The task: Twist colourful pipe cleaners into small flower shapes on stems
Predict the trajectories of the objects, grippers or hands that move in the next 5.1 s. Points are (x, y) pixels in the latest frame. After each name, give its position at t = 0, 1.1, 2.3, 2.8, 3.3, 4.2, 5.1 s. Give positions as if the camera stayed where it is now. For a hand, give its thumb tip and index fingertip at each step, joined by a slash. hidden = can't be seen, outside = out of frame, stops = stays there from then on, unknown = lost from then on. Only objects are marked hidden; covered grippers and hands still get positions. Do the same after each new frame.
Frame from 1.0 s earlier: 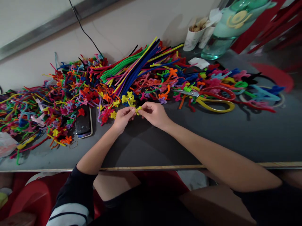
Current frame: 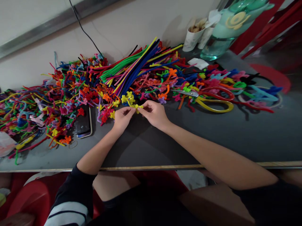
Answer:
yellow pipe cleaner flower: (138, 108) (138, 107) (122, 97) (129, 97) stops
left hand: (136, 109)/(135, 112) (138, 109)/(136, 106) (102, 97)/(123, 91) (136, 114)/(130, 96) (139, 122)/(142, 120) (140, 120)/(144, 119) (140, 120)/(144, 118)
right hand: (137, 108)/(141, 110) (140, 103)/(140, 107) (150, 93)/(147, 100) (155, 90)/(152, 98) (149, 98)/(145, 103) (135, 79)/(128, 76) (133, 80)/(131, 80)

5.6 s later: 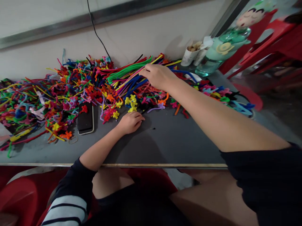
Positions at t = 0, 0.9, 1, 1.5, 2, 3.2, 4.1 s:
blue pipe cleaner: (165, 72) (158, 108) (158, 108) (170, 114) (168, 117) (172, 116) (168, 115)
left hand: (141, 121)/(145, 120) (139, 112)/(141, 113) (140, 112)/(144, 113) (140, 113)/(143, 110) (138, 113)/(140, 110) (137, 120)/(142, 119) (138, 114)/(137, 121)
right hand: (143, 73)/(141, 75) (151, 106)/(148, 107) (151, 106)/(148, 104) (144, 111)/(141, 110) (141, 113)/(140, 113) (142, 123)/(144, 123) (142, 118)/(141, 119)

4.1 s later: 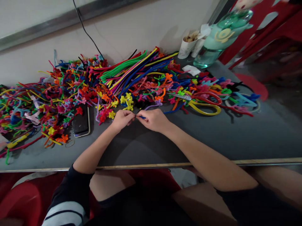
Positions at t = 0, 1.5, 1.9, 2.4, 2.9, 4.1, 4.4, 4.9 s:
blue pipe cleaner: (165, 112) (150, 115) (147, 116) (147, 114) (139, 110) (137, 109) (138, 108) (143, 115)
left hand: (134, 113)/(133, 121) (135, 118)/(135, 119) (135, 112)/(134, 117) (138, 110)/(137, 113) (135, 109)/(134, 114) (135, 109)/(134, 113) (138, 111)/(135, 117) (134, 112)/(133, 114)
right hand: (138, 117)/(137, 118) (138, 120)/(139, 120) (139, 116)/(140, 118) (137, 114)/(139, 117) (143, 108)/(139, 108) (138, 113)/(135, 113) (139, 111)/(137, 110) (137, 116)/(135, 117)

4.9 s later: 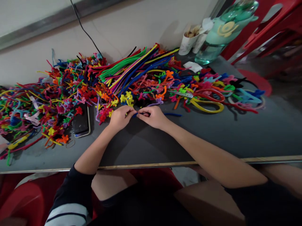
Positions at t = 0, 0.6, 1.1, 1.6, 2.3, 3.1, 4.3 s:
blue pipe cleaner: (143, 114) (143, 113) (137, 109) (139, 112) (142, 119) (142, 115) (141, 111)
left hand: (134, 111)/(134, 113) (135, 112)/(135, 114) (135, 111)/(136, 111) (134, 113)/(137, 109) (136, 120)/(140, 120) (137, 115)/(135, 119) (138, 109)/(137, 115)

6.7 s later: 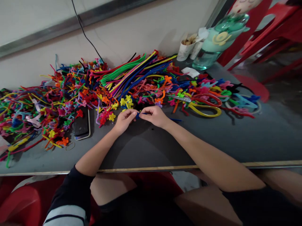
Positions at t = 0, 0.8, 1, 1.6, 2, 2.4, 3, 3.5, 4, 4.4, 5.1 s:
blue pipe cleaner: (139, 114) (140, 113) (142, 114) (137, 111) (136, 111) (141, 115) (137, 112) (137, 112) (138, 116) (136, 120) (138, 121)
left hand: (136, 111)/(138, 113) (137, 113)/(137, 113) (136, 114)/(134, 116) (134, 111)/(133, 114) (134, 110)/(133, 115) (141, 118)/(139, 119) (137, 112)/(136, 115) (135, 111)/(136, 112) (137, 113)/(136, 118) (137, 117)/(136, 121) (134, 118)/(139, 115)
right hand: (139, 116)/(141, 118) (140, 114)/(139, 116) (139, 116)/(139, 118) (142, 110)/(137, 109) (142, 110)/(141, 111) (142, 109)/(140, 110) (140, 112)/(135, 112) (138, 113)/(136, 113) (138, 116)/(137, 116) (136, 120)/(137, 121) (137, 121)/(140, 122)

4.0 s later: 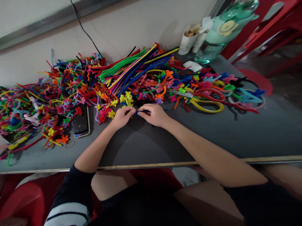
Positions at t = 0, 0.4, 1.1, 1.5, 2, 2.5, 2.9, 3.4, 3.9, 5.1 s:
blue pipe cleaner: (138, 112) (136, 117) (138, 118) (139, 120) (142, 113) (139, 115) (139, 116) (139, 109) stops
left hand: (137, 110)/(136, 115) (137, 114)/(136, 118) (133, 115)/(139, 112) (133, 118)/(138, 116) (135, 113)/(135, 119) (133, 115)/(136, 114) (136, 116)/(135, 117) (137, 108)/(135, 114) (137, 108)/(139, 106) (136, 110)/(136, 108)
right hand: (138, 113)/(137, 113) (136, 117)/(137, 118) (137, 118)/(140, 119) (138, 120)/(140, 121) (140, 114)/(139, 114) (138, 114)/(139, 116) (139, 116)/(140, 117) (140, 110)/(140, 111) (143, 108)/(143, 110) (144, 101)/(143, 103)

